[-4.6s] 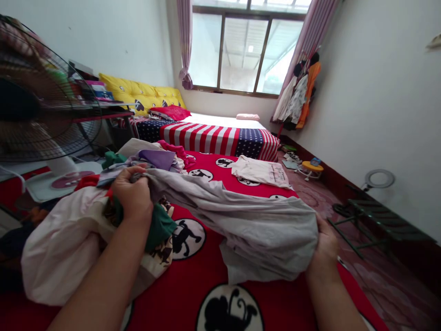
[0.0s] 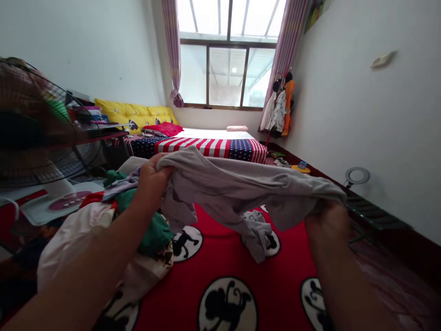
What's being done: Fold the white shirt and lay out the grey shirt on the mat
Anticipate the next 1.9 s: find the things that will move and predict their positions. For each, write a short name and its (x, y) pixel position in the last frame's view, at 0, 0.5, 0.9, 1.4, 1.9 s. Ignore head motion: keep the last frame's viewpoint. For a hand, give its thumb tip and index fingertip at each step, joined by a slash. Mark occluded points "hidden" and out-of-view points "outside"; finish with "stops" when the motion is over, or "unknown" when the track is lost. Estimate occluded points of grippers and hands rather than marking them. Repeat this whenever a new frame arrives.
grey shirt: (241, 188) (275, 176) (248, 219) (250, 243) (251, 244)
left hand: (181, 163)/(177, 161) outside (203, 154)/(199, 155) (210, 226)/(209, 225) (202, 303)/(203, 289)

